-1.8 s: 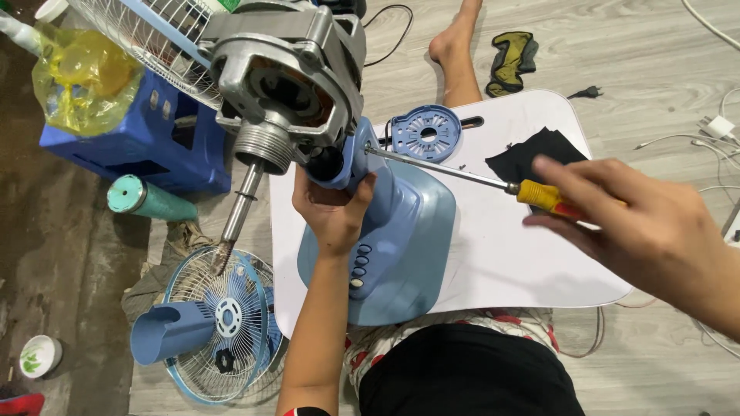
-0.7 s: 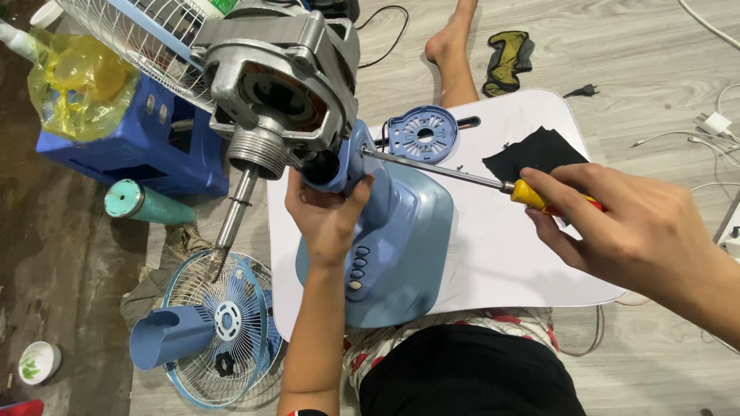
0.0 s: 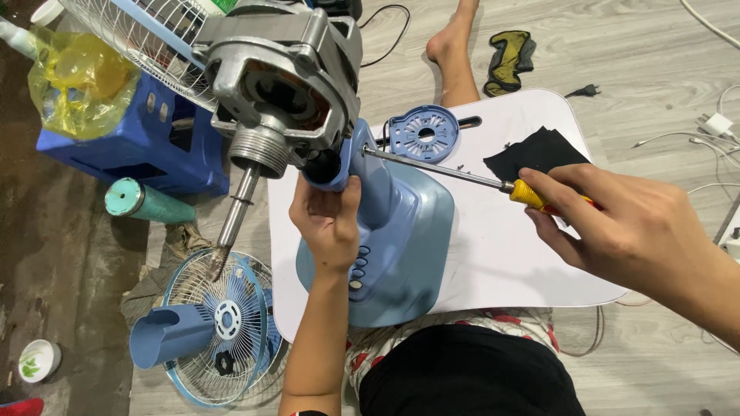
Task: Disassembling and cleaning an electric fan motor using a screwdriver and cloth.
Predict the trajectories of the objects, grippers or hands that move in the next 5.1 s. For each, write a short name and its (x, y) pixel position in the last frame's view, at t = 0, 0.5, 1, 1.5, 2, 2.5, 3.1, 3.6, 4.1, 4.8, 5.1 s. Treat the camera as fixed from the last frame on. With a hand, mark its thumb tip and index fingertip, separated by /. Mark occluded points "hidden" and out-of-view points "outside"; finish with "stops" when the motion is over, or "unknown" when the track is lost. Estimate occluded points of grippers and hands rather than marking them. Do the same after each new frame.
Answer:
screwdriver with yellow and red handle: (505, 186) (507, 188) (509, 188) (515, 176) (510, 179) (506, 177) (512, 188) (479, 171) (433, 180) (481, 226) (477, 221)
blue fan stand with exposed motor: (339, 156) (339, 156) (338, 156) (337, 154) (339, 153) (336, 154) (344, 154) (313, 151) (273, 158) (292, 158) (297, 152)
long metal pivot bolt: (365, 148) (366, 148) (364, 149) (362, 148) (365, 148) (363, 149) (370, 148) (335, 143) (292, 148) (306, 137) (306, 137)
left hand: (356, 181)/(346, 167) (341, 187)/(312, 156) (342, 184)/(343, 169) (351, 184)/(339, 166) (351, 184)/(320, 146) (305, 155)/(306, 133) (345, 140)/(352, 107) (294, 146)/(270, 109) (247, 154)/(255, 116) (250, 144)/(272, 111) (249, 144)/(246, 129)
right hand: (547, 204)/(534, 173) (545, 215)/(526, 176) (542, 214)/(534, 159) (555, 199)/(557, 161) (548, 197)/(545, 175) (545, 192)/(538, 171) (548, 211)/(538, 181) (513, 194)/(509, 173) (460, 208)/(451, 172) (489, 241)/(490, 220) (444, 233)/(437, 208)

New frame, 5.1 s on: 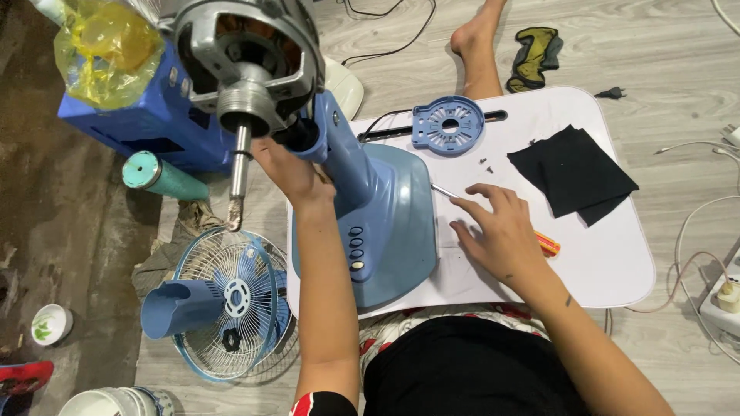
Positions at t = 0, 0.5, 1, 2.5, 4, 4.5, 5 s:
screwdriver with yellow and red handle: (491, 215) (491, 215) (491, 215) (491, 215) (491, 215) (506, 221) (481, 114)
left hand: (273, 122)/(270, 107) (329, 199)/(347, 231) (459, 216)/(472, 215) (337, 142)/(304, 134) (348, 141)/(304, 123) stops
right hand: (458, 226)/(453, 200) (461, 256)/(458, 241) (459, 246)/(450, 244) (184, 74)/(156, 2) (462, 158)/(450, 125) (537, 238)/(524, 219) (533, 124)/(525, 90)

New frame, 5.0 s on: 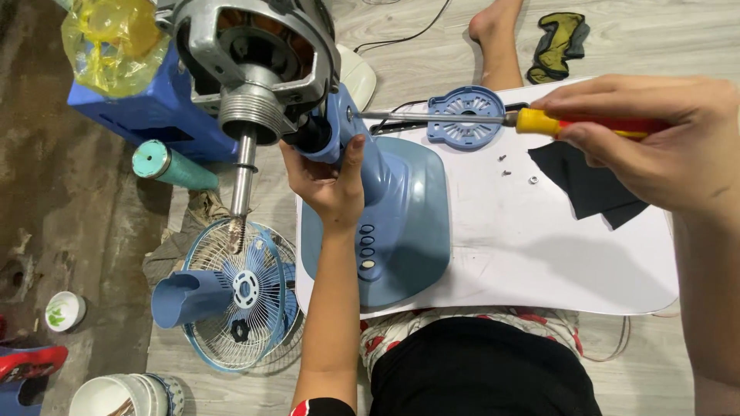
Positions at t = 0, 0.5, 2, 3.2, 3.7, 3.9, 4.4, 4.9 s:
screwdriver with yellow and red handle: (509, 119) (513, 118) (506, 123) (502, 108) stops
right hand: (563, 130)/(556, 93) (567, 121)/(559, 89) (563, 146)/(532, 110) (545, 111)/(529, 74) (534, 109)/(527, 64) (527, 125)/(519, 80) (517, 112)/(509, 73) (525, 111)/(495, 75)

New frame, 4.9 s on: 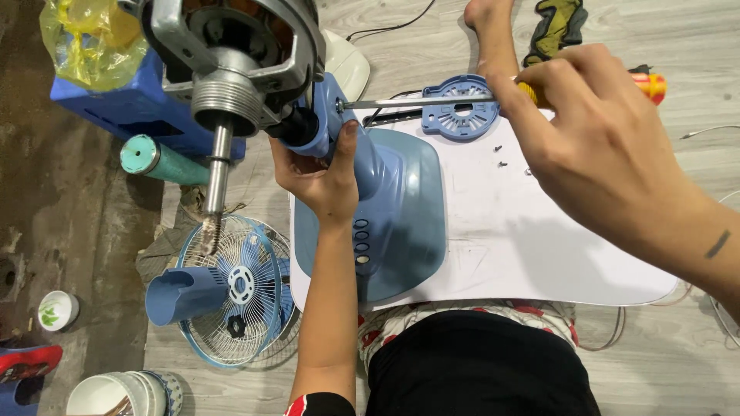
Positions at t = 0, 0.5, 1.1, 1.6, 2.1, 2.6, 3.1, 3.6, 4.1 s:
left hand: (350, 126)/(298, 102) (349, 200)/(357, 201) (445, 107)/(447, 94) (430, 107)/(427, 78) (427, 102)/(416, 59) (428, 100)/(416, 59) (432, 99)/(421, 53) (424, 101)/(418, 61) (423, 100)/(418, 58)
right hand: (529, 100)/(498, 61) (512, 111)/(483, 76) (500, 112)/(494, 58) (580, 94)/(578, 66) (579, 100)/(585, 63) (574, 95)/(572, 73) (577, 96)/(583, 72) (549, 104)/(553, 75) (568, 87)/(571, 81)

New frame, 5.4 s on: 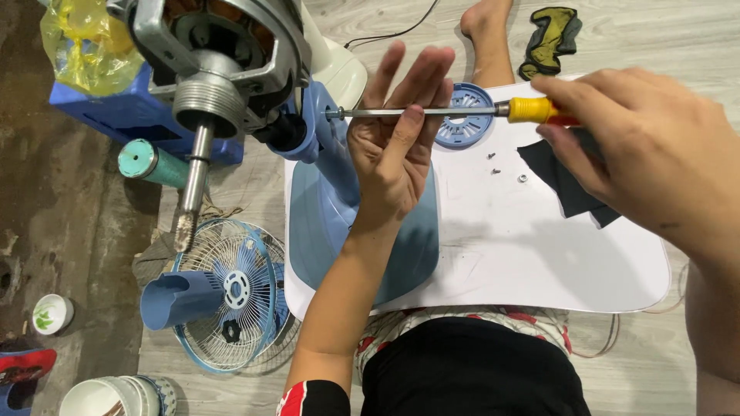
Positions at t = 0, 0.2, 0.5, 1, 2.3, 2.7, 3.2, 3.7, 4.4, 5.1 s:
screwdriver with yellow and red handle: (501, 110) (500, 109) (501, 112) (501, 116) (515, 112) (518, 172) (492, 216) stops
blue fan stand with exposed motor: (310, 127) (310, 127) (310, 127) (310, 127) (311, 129) (313, 131) (313, 129) (319, 131) (332, 124) (330, 126)
left hand: (424, 111)/(397, 44) (417, 110)/(410, 75) (424, 112)/(398, 45) (258, 216)/(247, 207) (349, 152)/(313, 64) (354, 145)/(317, 66) (332, 180)/(316, 69) (341, 182)/(314, 77) (357, 169)/(334, 103) (362, 159)/(320, 77)
right hand: (552, 123)/(548, 76) (550, 108)/(565, 94) (545, 129)/(541, 84) (522, 128)/(538, 101) (523, 93)/(529, 104) (519, 183)/(526, 170) (470, 215)/(478, 206) (337, 101)/(340, 119) (348, 104)/(367, 137) (348, 110)/(365, 139)

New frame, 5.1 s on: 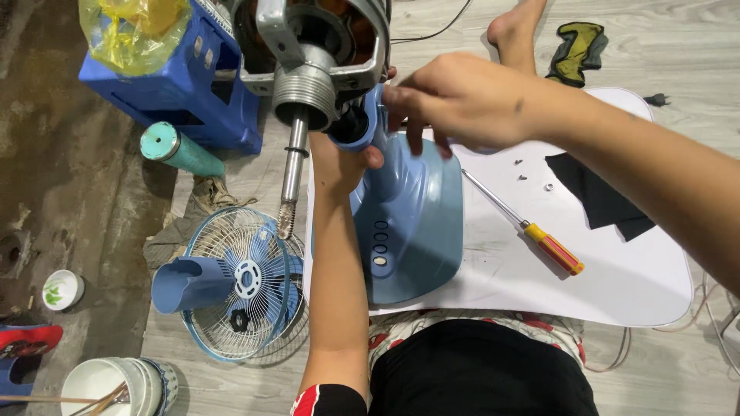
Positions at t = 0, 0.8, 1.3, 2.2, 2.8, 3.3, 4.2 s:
left hand: (399, 154)/(365, 70) (398, 166)/(364, 77) (394, 152)/(363, 72) (394, 168)/(355, 65) (392, 172)/(349, 66) (383, 165)/(361, 71) (386, 178)/(377, 83)
right hand: (392, 104)/(404, 133) (402, 115)/(402, 94) (399, 108)/(391, 93) (399, 112)/(399, 91) (406, 108)/(386, 87) (398, 121)/(390, 122) (419, 111)/(413, 104)

